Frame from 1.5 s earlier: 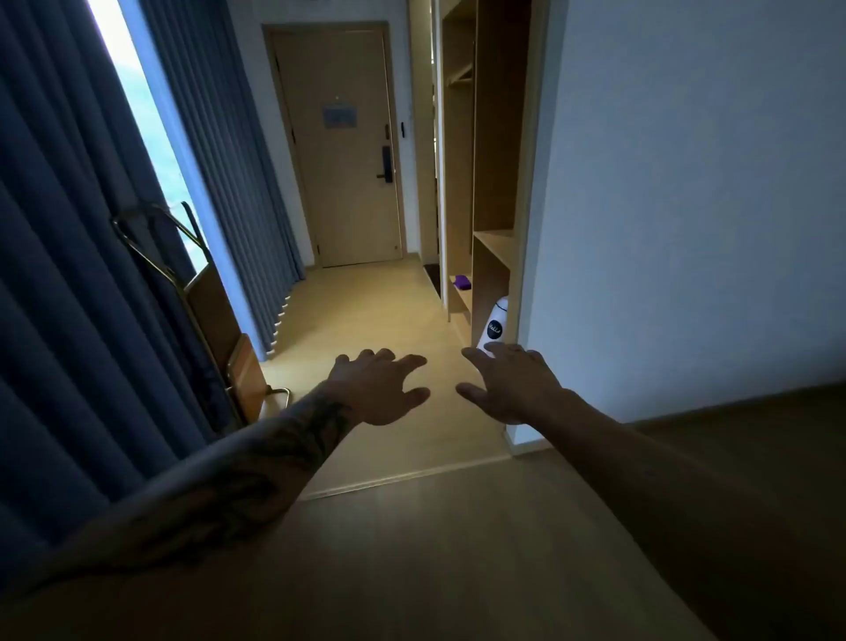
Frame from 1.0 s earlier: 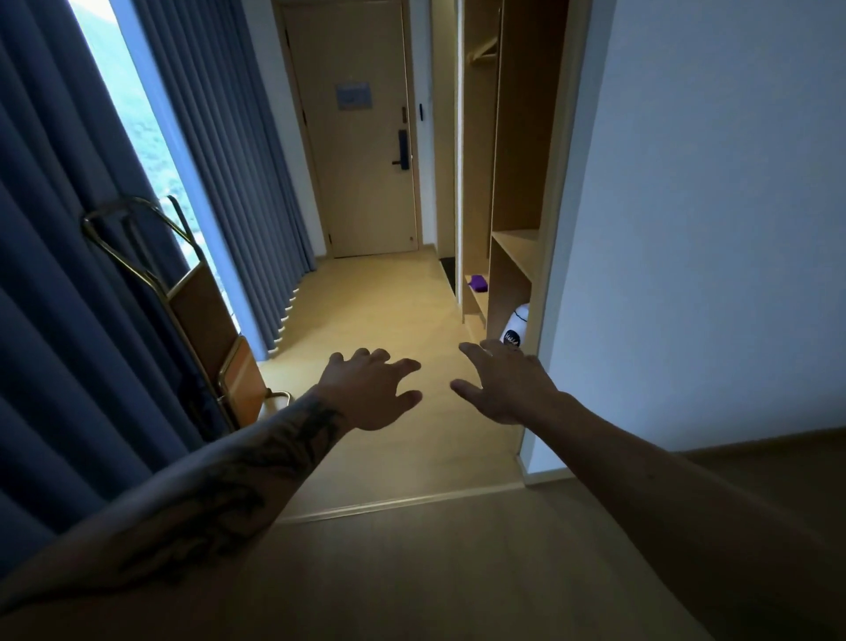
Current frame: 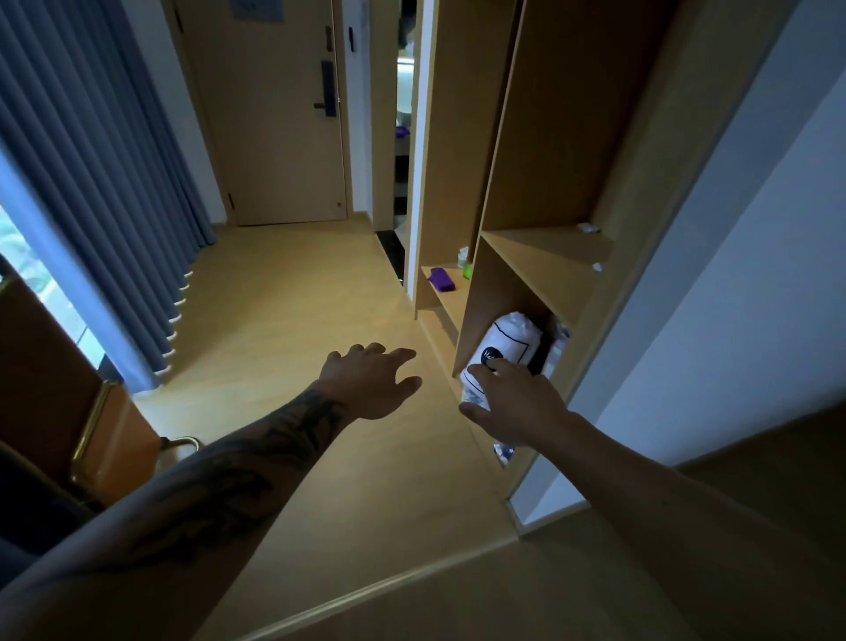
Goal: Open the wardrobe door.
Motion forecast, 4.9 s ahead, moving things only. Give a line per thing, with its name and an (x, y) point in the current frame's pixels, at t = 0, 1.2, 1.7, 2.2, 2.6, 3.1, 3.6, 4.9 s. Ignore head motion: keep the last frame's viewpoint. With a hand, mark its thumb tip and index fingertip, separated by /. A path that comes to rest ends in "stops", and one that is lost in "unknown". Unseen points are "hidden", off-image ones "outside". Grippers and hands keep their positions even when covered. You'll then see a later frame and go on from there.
left hand: (422, 375)/(413, 346) (371, 215)/(367, 211) (368, 204)/(373, 202) (401, 191)/(409, 191) (434, 175)/(440, 175) (463, 175)/(474, 174) (468, 162)/(480, 161) (455, 157)/(467, 154)
right hand: (460, 404)/(474, 371) (390, 237)/(400, 229) (379, 211)/(393, 212) (420, 200)/(431, 204) (446, 181)/(455, 185) (471, 174)/(479, 176) (488, 148)/(493, 155) (455, 156)/(461, 163)

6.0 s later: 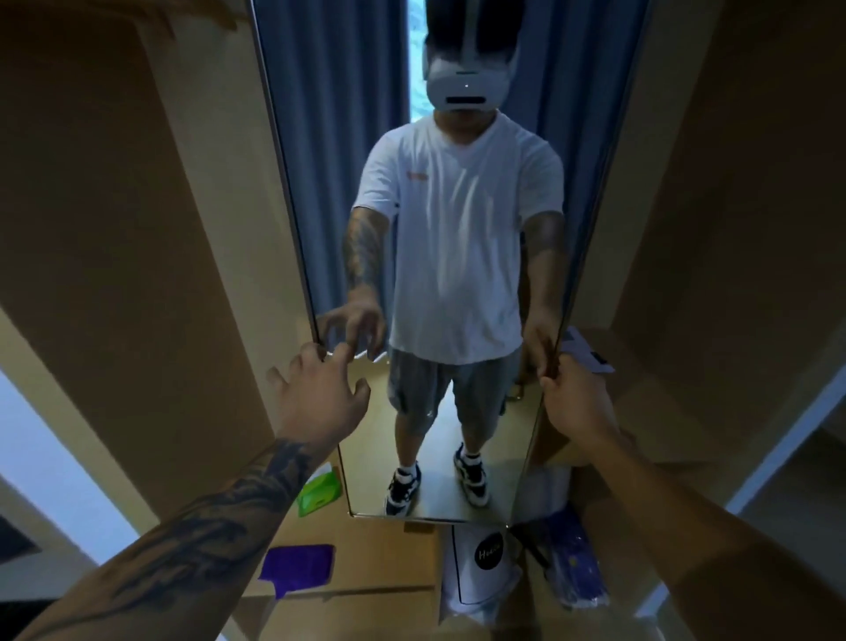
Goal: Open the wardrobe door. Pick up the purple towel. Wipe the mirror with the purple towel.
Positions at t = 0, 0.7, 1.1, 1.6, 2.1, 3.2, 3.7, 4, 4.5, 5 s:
purple towel: (297, 567) (297, 567) (297, 567) (297, 567) (297, 567) (287, 567) (236, 539) (212, 492) (229, 373) (299, 192)
full-length mirror door: (447, 251) (445, 268) (451, 280) (470, 120) stops
left hand: (366, 381)/(350, 358) (352, 391)/(342, 365) (346, 438)/(341, 395) (310, 508)/(304, 471) (268, 569)/(256, 547) (274, 567)/(279, 558) (203, 502)/(208, 510) (180, 440)/(184, 450) (214, 354)/(195, 310) (280, 168)/(274, 117)
right hand: (544, 376)/(546, 379) (524, 376)/(553, 358) (479, 437)/(528, 409) (355, 524)/(378, 494) (290, 585)/(298, 563) (299, 558)/(302, 554) (228, 507)/(229, 506) (205, 441)/(200, 440) (232, 320)/(216, 303) (274, 232)/(277, 117)

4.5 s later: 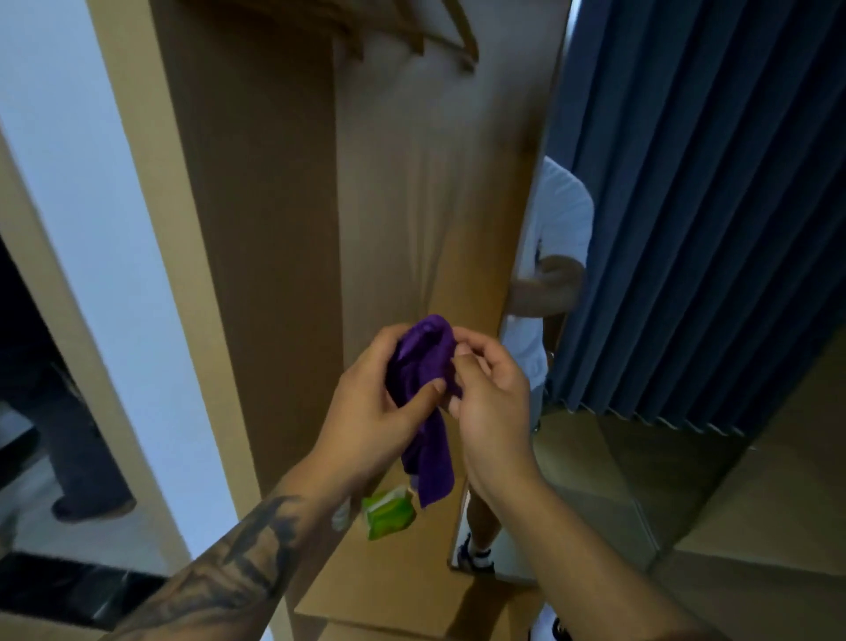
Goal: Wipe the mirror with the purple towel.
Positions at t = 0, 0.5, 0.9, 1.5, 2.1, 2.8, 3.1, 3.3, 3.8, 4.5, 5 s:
purple towel: (426, 397) (674, 177) (743, 74) outside outside outside outside outside outside outside outside
left hand: (443, 380)/(429, 331) (616, 204)/(613, 150) outside outside outside outside outside outside outside outside outside
right hand: (460, 346)/(448, 327) (583, 268)/(644, 151) (797, 5)/outside outside outside outside outside outside outside outside outside

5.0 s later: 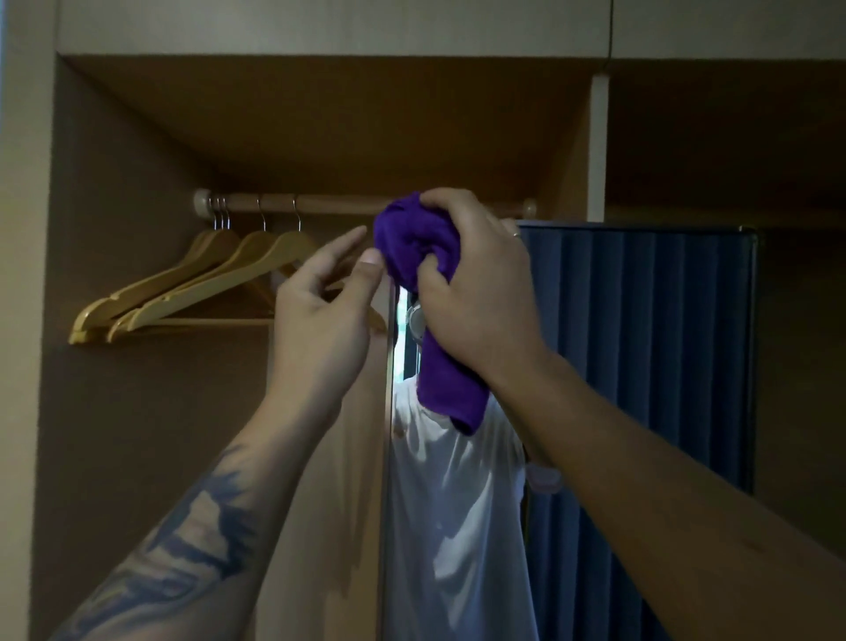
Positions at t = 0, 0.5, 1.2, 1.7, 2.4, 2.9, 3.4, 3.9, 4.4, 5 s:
purple towel: (432, 304) (391, 332) (416, 318) (402, 292) (413, 313) (408, 367) (400, 301) (413, 399) (412, 431) (408, 421)
left hand: (370, 250)/(369, 219) (362, 219)/(358, 185) (394, 220)/(402, 227) (426, 176)/(424, 171) (412, 202)/(407, 189) (401, 258)/(398, 241) (419, 208)/(417, 216) (396, 304)/(399, 299) (390, 340)/(395, 333) (392, 330)/(397, 328)
right hand: (424, 257)/(423, 197) (406, 268)/(392, 225) (477, 258)/(491, 210) (478, 254)/(494, 203) (481, 256)/(497, 206) (479, 261)/(496, 201) (469, 311)/(484, 248) (452, 334)/(481, 264) (455, 357)/(481, 288) (455, 365)/(481, 296)

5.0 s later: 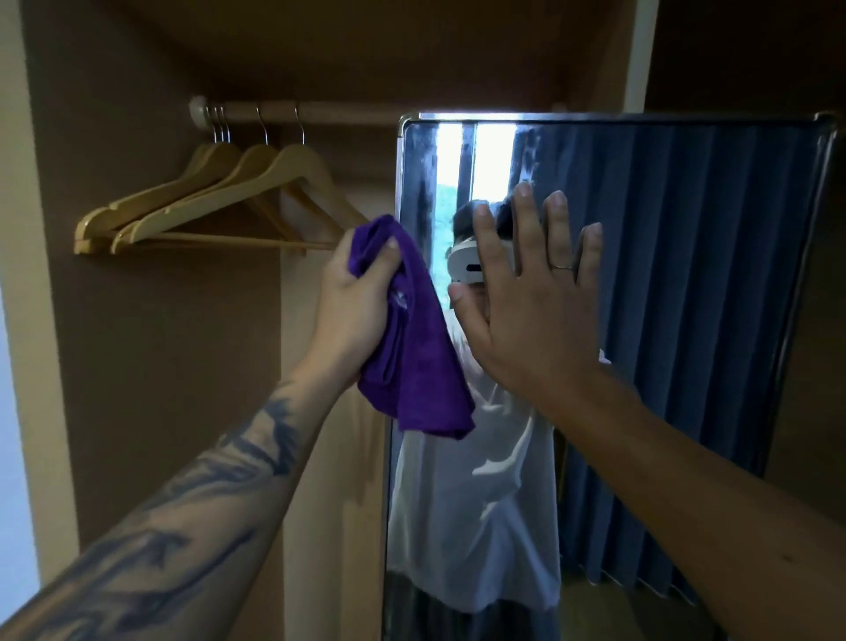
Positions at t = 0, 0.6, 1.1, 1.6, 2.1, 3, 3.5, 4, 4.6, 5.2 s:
purple towel: (412, 334) (412, 395) (408, 399) (402, 422) (400, 465) (406, 530) (409, 483) (404, 366) (404, 334) (397, 347)
left hand: (395, 239)/(401, 238) (394, 302)/(402, 309) (391, 300)/(398, 306) (389, 330)/(396, 329) (389, 373)/(394, 366) (390, 439)/(397, 426) (390, 389)/(400, 388) (396, 271)/(402, 273) (397, 232)/(402, 237) (396, 253)/(393, 262)
right hand: (463, 279)/(494, 203) (460, 298)/(489, 225) (460, 313)/(491, 243) (455, 369)/(492, 300) (448, 409)/(486, 342) (450, 427)/(489, 361) (449, 426)/(487, 362) (450, 425)/(486, 360) (444, 426)/(486, 362) (449, 432)/(485, 363)

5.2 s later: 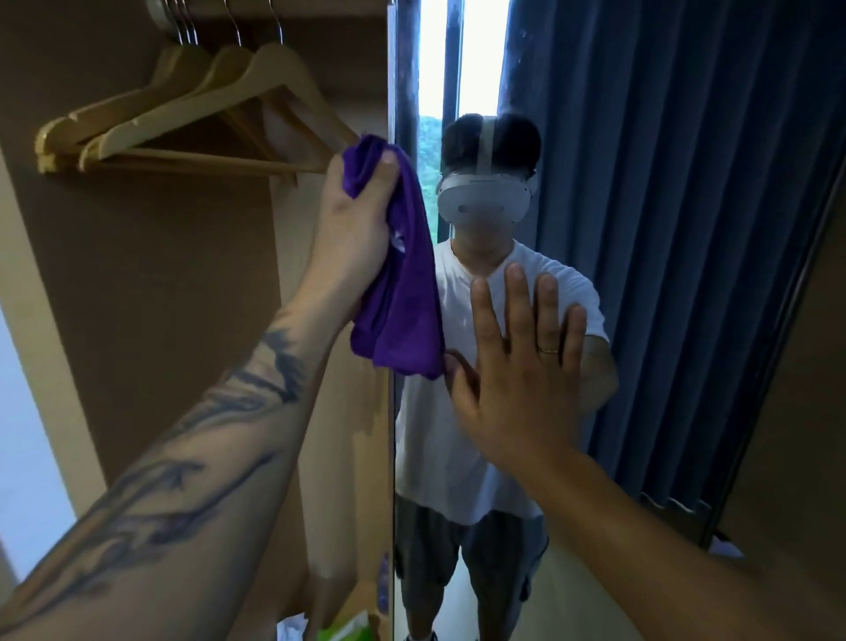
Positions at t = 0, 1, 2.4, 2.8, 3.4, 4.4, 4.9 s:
purple towel: (398, 264) (395, 478) (409, 531) (408, 497) (406, 516) (405, 508) (403, 503)
left hand: (392, 155)/(389, 168) (386, 399)/(403, 402) (388, 457)/(402, 451) (385, 423)/(398, 421) (381, 445)/(399, 442) (379, 439)/(394, 438) (377, 438)/(393, 441)
right hand: (454, 352)/(491, 280) (454, 415)/(484, 349) (453, 464)/(483, 404) (451, 498)/(478, 439) (452, 506)/(480, 446) stops

